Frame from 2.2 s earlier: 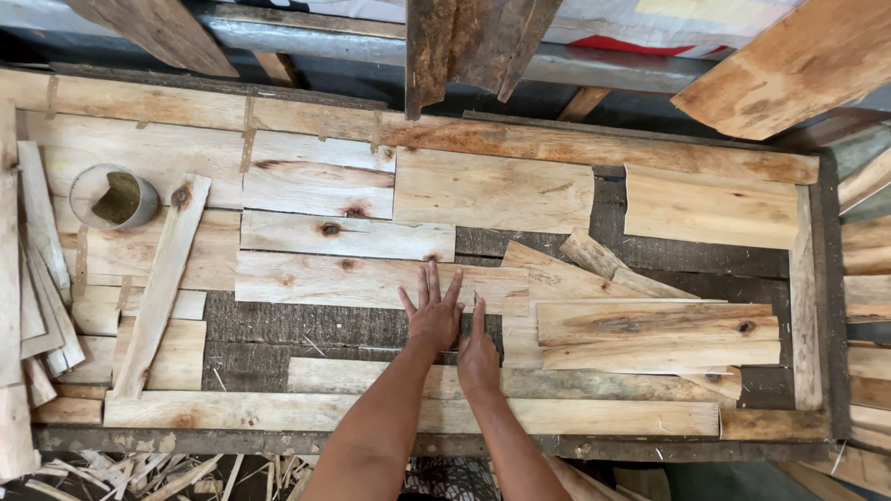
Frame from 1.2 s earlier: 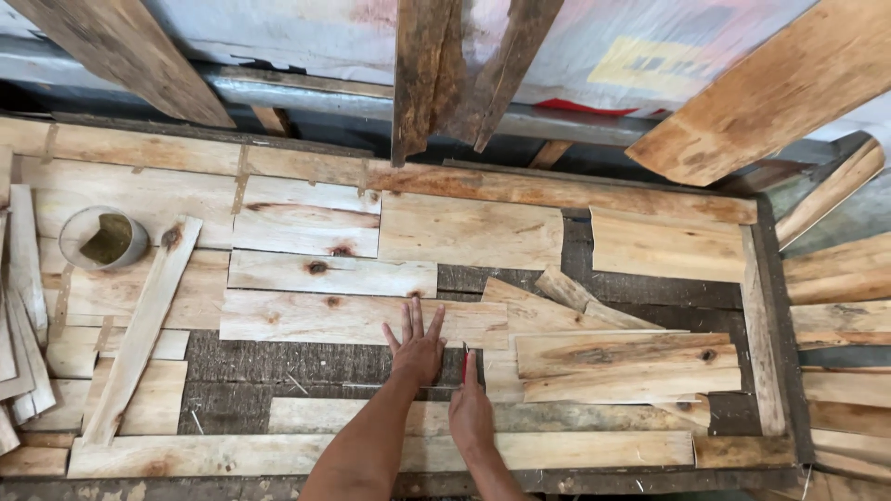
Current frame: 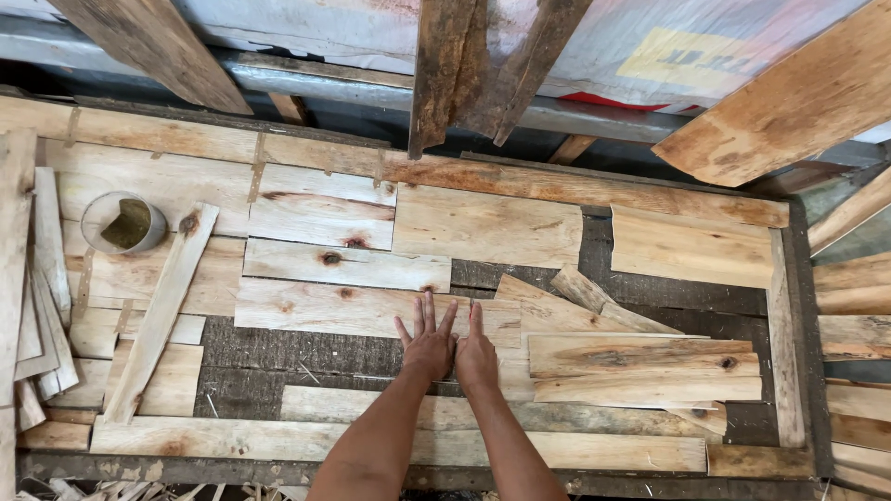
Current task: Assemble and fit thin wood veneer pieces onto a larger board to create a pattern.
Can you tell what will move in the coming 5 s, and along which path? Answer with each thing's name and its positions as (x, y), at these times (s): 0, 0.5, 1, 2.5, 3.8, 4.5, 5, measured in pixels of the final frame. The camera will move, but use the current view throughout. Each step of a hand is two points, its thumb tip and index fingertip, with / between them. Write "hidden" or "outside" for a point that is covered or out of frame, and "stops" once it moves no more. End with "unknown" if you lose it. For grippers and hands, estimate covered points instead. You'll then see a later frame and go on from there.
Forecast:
red utility knife: (472, 315) (472, 325) (472, 335) (475, 318) (471, 333) (472, 367) (548, 330)
right hand: (464, 339)/(482, 302) (463, 345)/(481, 309) (463, 362)/(479, 323) (469, 336)/(486, 301) (463, 362)/(479, 323) (465, 392)/(483, 351) (538, 342)/(555, 330)

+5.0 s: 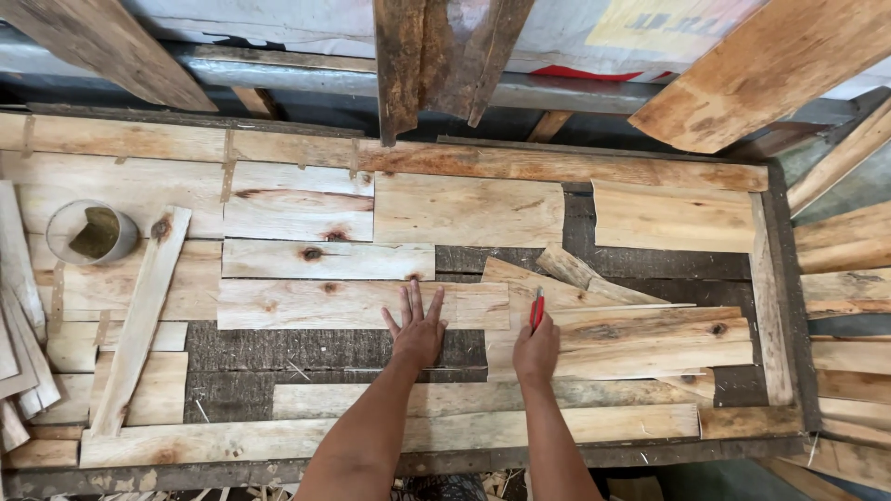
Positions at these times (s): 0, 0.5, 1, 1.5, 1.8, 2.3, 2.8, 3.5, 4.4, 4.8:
long pale veneer strip with knots: (338, 305) (338, 305) (338, 305) (338, 305) (338, 305) (338, 305) (338, 305) (338, 305) (391, 366) (356, 339)
red utility knife: (536, 312) (541, 329) stops
small rectangular veneer offcut: hidden (477, 302) (475, 302) (477, 303) (491, 311) (457, 374) (428, 497) hidden hidden hidden
left hand: (443, 320)/(441, 288) (441, 318)/(438, 286) (439, 315)/(437, 284) (439, 317)/(436, 285) (439, 318)/(437, 286) (417, 327)/(438, 298) (416, 353)/(424, 342) (390, 374)/(385, 335) (389, 327)/(384, 320) (315, 330)/(319, 329)
right hand: (526, 324)/(542, 311) (497, 295)/(510, 289) (498, 283)/(503, 291) (493, 282)/(497, 285) (516, 292)/(518, 295) (483, 356)/(480, 361) (438, 462)/(436, 460) (435, 336)/(450, 319) (452, 285)/(474, 265) (340, 380)/(348, 333)

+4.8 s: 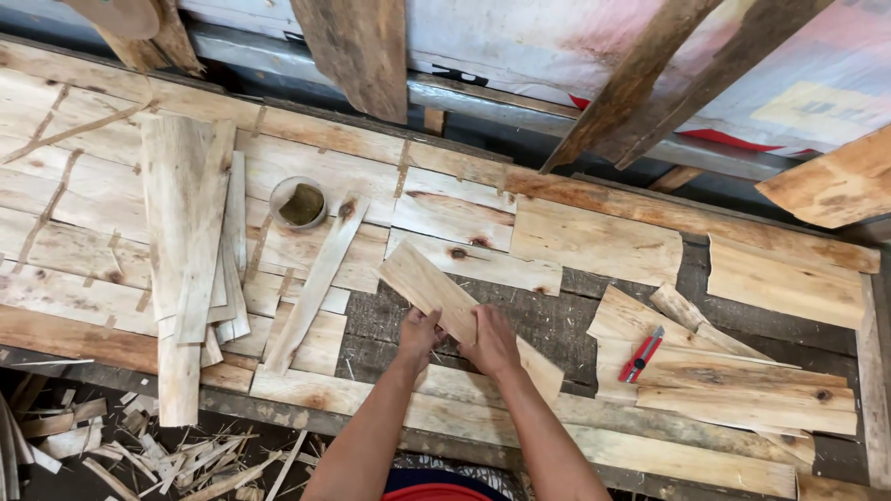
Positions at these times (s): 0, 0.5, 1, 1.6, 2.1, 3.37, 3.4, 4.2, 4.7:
long pale veneer strip with knots: (468, 321) (480, 310) (477, 303) (477, 303) (479, 301) (470, 304) stops
red utility knife: (642, 355) (642, 355) (642, 355) (642, 355) (642, 355) (648, 347) (646, 347) (572, 306) (540, 296)
left hand: (438, 306)/(439, 306) (431, 332)/(425, 302) (431, 331)/(426, 295) (433, 333)/(426, 295) (433, 334)/(428, 294) (511, 330)/(505, 298) (512, 329)/(506, 296) (513, 317)/(516, 291) (512, 316)/(515, 290)
right hand: (460, 349)/(473, 311) (477, 335)/(478, 299) (475, 326)/(474, 291) (475, 326)/(474, 287) (477, 324)/(474, 286) (632, 348)/(663, 340) (631, 347)/(663, 340) (573, 313)/(570, 299) (546, 304)/(538, 298)

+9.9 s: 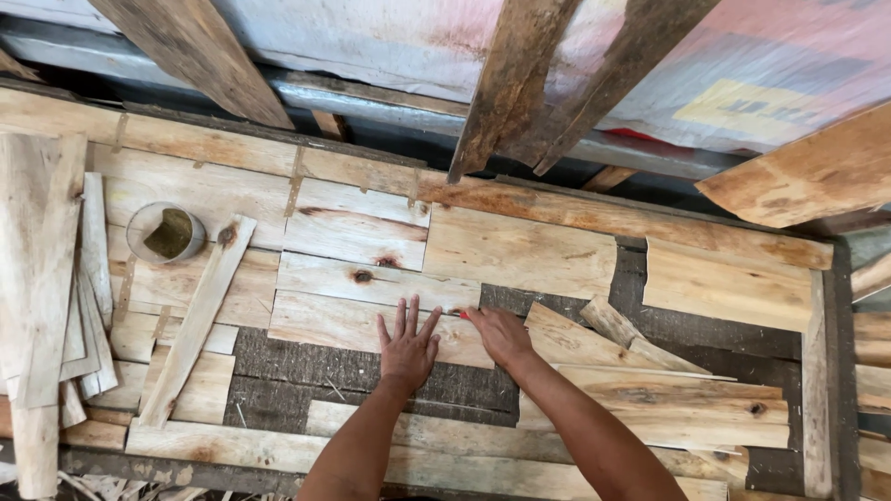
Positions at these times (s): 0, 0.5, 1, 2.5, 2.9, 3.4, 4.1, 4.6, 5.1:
red utility knife: (465, 315) (463, 316) (468, 316) (467, 318) (467, 316) (475, 316) (452, 312) (473, 334) (488, 306)
left hand: (436, 337)/(438, 306) (435, 338)/(438, 307) (434, 339)/(438, 308) (436, 338)/(438, 307) (435, 338)/(438, 307) (435, 338)/(438, 308) (434, 339)/(427, 315) (418, 327)/(409, 300) (379, 316)/(358, 286)
right hand: (480, 323)/(469, 313) (481, 323)/(463, 306) (474, 324)/(462, 311) (483, 318)/(466, 313) (484, 317)/(468, 312) (468, 323)/(475, 319) (448, 319)/(454, 313) (459, 339)/(461, 342) (472, 304)/(482, 308)

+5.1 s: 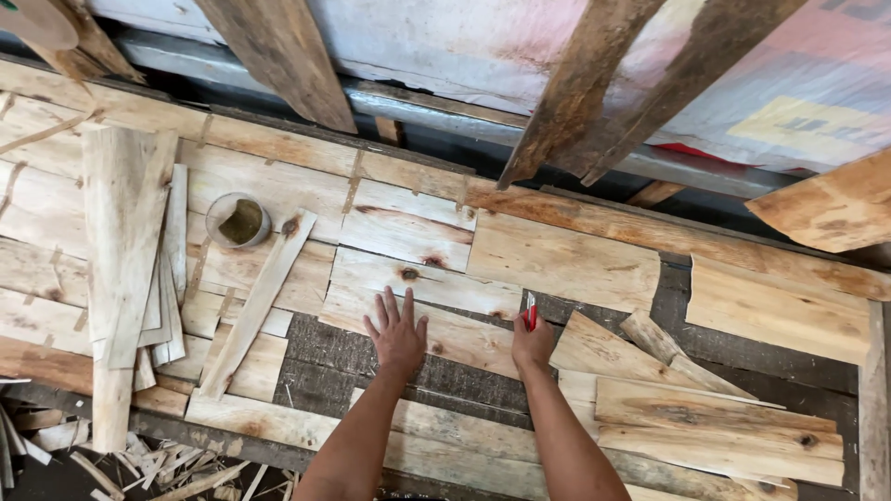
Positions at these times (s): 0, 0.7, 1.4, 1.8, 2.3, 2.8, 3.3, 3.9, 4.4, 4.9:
red utility knife: (530, 316) (529, 322) (558, 348) (556, 344) (557, 345) (557, 345) (555, 350) (554, 360) (553, 364) (552, 368)
left hand: (425, 317)/(407, 287) (425, 320)/(409, 288) (450, 357)/(429, 311) stops
right hand: (515, 313)/(524, 318) (514, 319)/(528, 320) (550, 346)/(555, 340) (548, 339)/(552, 335) (549, 338)/(551, 335) (548, 340)/(550, 337) (547, 344)/(548, 340) (549, 354)/(552, 347) (546, 361)/(549, 352) (544, 365)/(550, 357)

